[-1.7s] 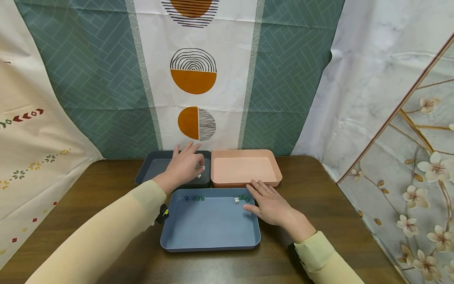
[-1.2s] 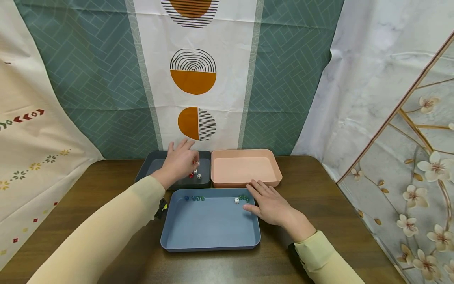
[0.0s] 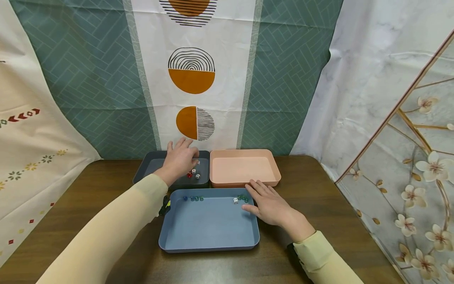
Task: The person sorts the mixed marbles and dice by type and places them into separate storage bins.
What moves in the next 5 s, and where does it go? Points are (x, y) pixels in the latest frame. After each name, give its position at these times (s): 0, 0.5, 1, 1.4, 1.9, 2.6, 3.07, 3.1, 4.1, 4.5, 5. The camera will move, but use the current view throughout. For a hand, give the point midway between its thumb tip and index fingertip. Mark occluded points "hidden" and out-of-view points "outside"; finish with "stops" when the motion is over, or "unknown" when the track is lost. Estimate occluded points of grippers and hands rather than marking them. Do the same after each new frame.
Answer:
white die: (236, 200) (236, 200) (236, 200) (236, 200) (236, 200) (236, 200) (236, 200) (236, 200) (235, 198) (232, 196) (225, 187)
left hand: (194, 161) (193, 160) (192, 165) (201, 174) (217, 184) (232, 197) (234, 201) (234, 201) (233, 202) (230, 199) (222, 190)

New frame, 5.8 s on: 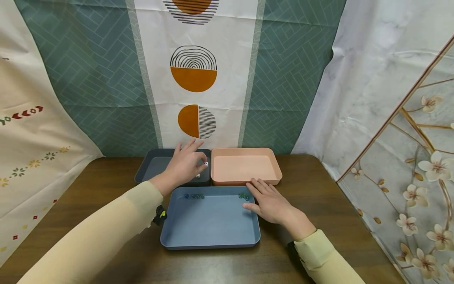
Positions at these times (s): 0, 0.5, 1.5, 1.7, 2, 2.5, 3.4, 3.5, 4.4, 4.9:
white die: (206, 163) (197, 158) (201, 156) (201, 156) (202, 175) stops
left hand: (203, 166) (194, 160) (198, 159) (198, 158) (199, 155) (194, 157) (186, 175) (185, 177) (182, 189) (180, 190)

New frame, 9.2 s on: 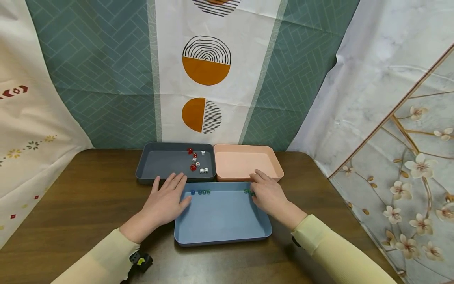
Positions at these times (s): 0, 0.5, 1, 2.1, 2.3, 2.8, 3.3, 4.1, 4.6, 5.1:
green glass marble: (252, 192) (252, 192) (252, 191) (248, 180) (245, 177) (242, 169) (239, 166) (234, 162) (231, 159) (228, 156)
right hand: (252, 197) (252, 196) (252, 194) (249, 180) (247, 177) (244, 169) (242, 164) (239, 161) (237, 160) (236, 157)

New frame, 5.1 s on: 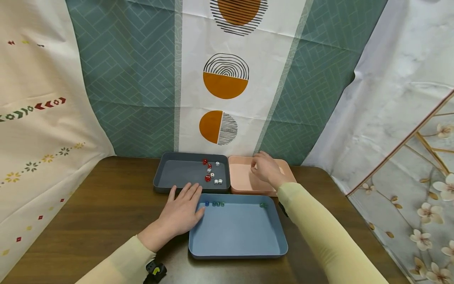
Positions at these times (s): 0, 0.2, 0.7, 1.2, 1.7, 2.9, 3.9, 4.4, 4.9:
green glass marble: (252, 166) (252, 166) (232, 177) stops
right hand: (250, 169) (250, 168) (251, 167) (256, 172) (260, 183) (264, 204) (266, 210) stops

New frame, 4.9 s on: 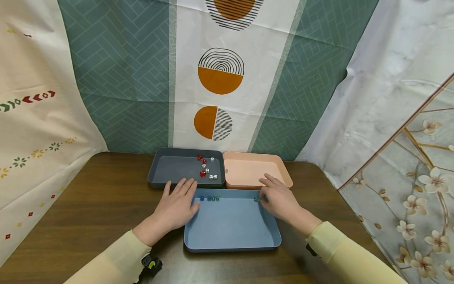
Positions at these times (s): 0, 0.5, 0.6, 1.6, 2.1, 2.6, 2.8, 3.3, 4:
green glass marble: (260, 199) (260, 192) (259, 188) (250, 176) (247, 172) (246, 170) (245, 169) stops
right hand: (261, 202) (259, 193) (258, 191) (249, 177) (247, 175) (245, 172) (244, 172) stops

